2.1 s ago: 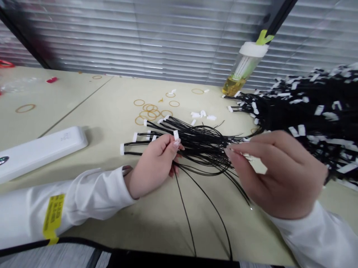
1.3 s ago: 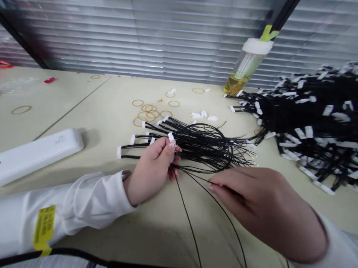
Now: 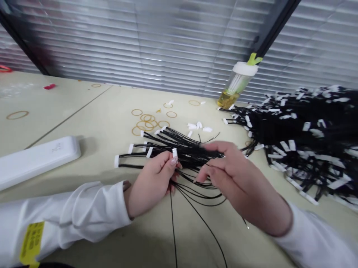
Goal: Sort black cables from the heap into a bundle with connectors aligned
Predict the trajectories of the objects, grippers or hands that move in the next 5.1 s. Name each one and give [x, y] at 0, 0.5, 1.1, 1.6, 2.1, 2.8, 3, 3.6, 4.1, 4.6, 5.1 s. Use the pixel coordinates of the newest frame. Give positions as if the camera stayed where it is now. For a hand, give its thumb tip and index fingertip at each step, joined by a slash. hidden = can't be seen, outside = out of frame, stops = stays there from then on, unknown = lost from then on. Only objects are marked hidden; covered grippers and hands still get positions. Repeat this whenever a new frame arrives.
black cable harness with white connectors: [191, 188] [193, 191] [193, 194] [194, 192] [194, 193] [193, 193] [194, 179] [186, 175] [191, 169] [192, 182] [195, 189]
left hand: [179, 157]/[179, 169] [183, 165]/[180, 177] [184, 168]/[181, 179] [184, 167]/[180, 180] [184, 167]/[180, 179] [183, 166]/[181, 178] [174, 153]/[176, 163] [171, 150]/[174, 159] [170, 148]/[173, 158] [176, 155]/[178, 167] [182, 161]/[182, 175]
right hand: [215, 171]/[208, 153] [203, 168]/[206, 178] [204, 170]/[209, 182] [203, 170]/[208, 182] [204, 171]/[212, 184] [200, 171]/[197, 177] [220, 160]/[223, 170] [196, 196]/[206, 209] [311, 165]/[333, 133] [213, 169]/[205, 161] [204, 170]/[201, 172]

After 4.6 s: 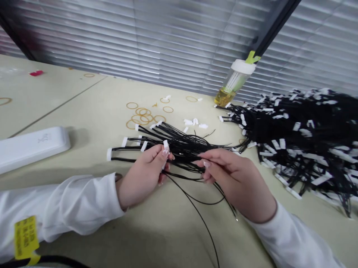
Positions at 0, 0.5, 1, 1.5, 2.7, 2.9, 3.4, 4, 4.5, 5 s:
black cable harness with white connectors: [186, 176] [188, 183] [189, 188] [189, 192] [188, 184] [188, 186] [187, 187] [187, 189] [185, 191] [184, 195]
left hand: [171, 149]/[173, 161] [177, 155]/[176, 169] [180, 157]/[177, 172] [183, 160]/[179, 175] [176, 157]/[174, 171] [177, 158]/[175, 172] [178, 161]/[174, 174] [178, 165]/[175, 178] [178, 162]/[172, 177] [180, 166]/[173, 180]
right hand: [207, 163]/[199, 156] [198, 165]/[196, 166] [199, 167]/[192, 170] [195, 172]/[191, 173] [201, 170]/[201, 176] [201, 169]/[206, 184] [197, 172]/[204, 190] [194, 169]/[197, 181] [189, 167]/[189, 181] [188, 170]/[188, 182]

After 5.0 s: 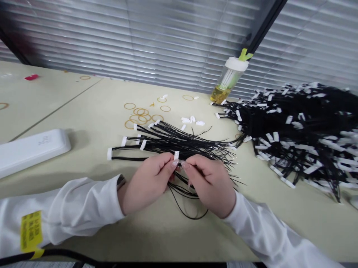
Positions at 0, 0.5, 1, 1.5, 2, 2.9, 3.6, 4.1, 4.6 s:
black cable harness with white connectors: [183, 188] [185, 182] [185, 185] [184, 187] [183, 185] outside outside hidden hidden
left hand: [179, 161]/[173, 175] [176, 155]/[173, 169] [178, 159]/[176, 172] [179, 162]/[176, 175] [179, 158]/[173, 172] [179, 225]/[181, 218] [184, 203]/[179, 219] [187, 203]/[178, 218] [184, 197]/[178, 214]
right hand: [186, 164]/[186, 176] [194, 160]/[196, 173] [189, 163]/[190, 174] [186, 163]/[189, 177] [190, 165]/[188, 164] outside outside unknown

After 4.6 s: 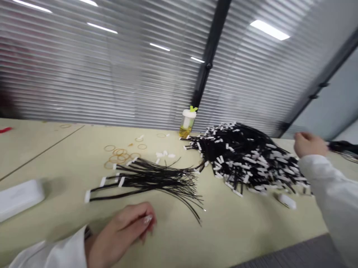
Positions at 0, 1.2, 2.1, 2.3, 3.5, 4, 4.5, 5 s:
black cable harness with white connectors: hidden [145, 156] [194, 195] [191, 216] [182, 213] [182, 213] [184, 213] [165, 219]
small white connector housing: hidden hidden hidden hidden [140, 181] [146, 179] [153, 207] [155, 211]
left hand: [154, 215]/[151, 235] [139, 127]/[137, 126] [160, 197]/[163, 182] [159, 222]/[160, 209] [162, 214]/[159, 214] [160, 215]/[160, 216] [159, 214]/[154, 216] [159, 218]/[152, 222]
right hand: [296, 124]/[291, 125] [164, 197]/[154, 188] [215, 185]/[207, 179] [217, 216]/[209, 201] [156, 184]/[157, 184] [147, 181]/[151, 181] [151, 201]/[149, 206] [160, 216]/[162, 221]

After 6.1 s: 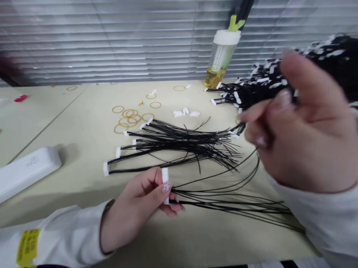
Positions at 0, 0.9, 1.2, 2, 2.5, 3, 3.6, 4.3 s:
black cable harness with white connectors: [221, 198] [200, 199] [196, 201] [200, 215] [196, 218] [198, 217] [202, 221] [205, 219]
small white connector housing: [165, 175] [164, 174] [164, 175] [168, 183] [166, 182] [167, 182] [169, 187] [170, 184]
left hand: [173, 183]/[169, 192] [174, 182]/[168, 192] [174, 183]/[170, 193] [178, 194]/[174, 206] [175, 190]/[171, 203] [178, 190]/[176, 202] [180, 197]/[177, 209] [180, 195]/[176, 208]
right hand: [267, 104]/[281, 59] [193, 163]/[192, 169] [190, 170]/[184, 173] [185, 172]/[183, 179] [183, 175]/[179, 182] [179, 175]/[179, 182] [181, 177]/[181, 188] [180, 174]/[181, 183]

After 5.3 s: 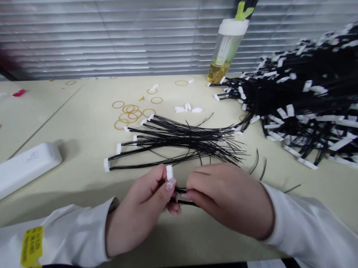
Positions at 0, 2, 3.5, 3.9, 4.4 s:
black cable harness with white connectors: [189, 199] [221, 198] [200, 210] [219, 199] [216, 192]
small white connector housing: [169, 172] [170, 170] [175, 179] [169, 169] [161, 162]
left hand: [177, 178]/[174, 194] [176, 177]/[172, 192] [179, 186]/[179, 200] [174, 176]/[172, 189] [171, 168]/[168, 177]
right hand: [186, 192]/[197, 195] [245, 126]/[241, 99] [182, 170]/[197, 188] [213, 133]/[213, 135] [206, 182]/[201, 183]

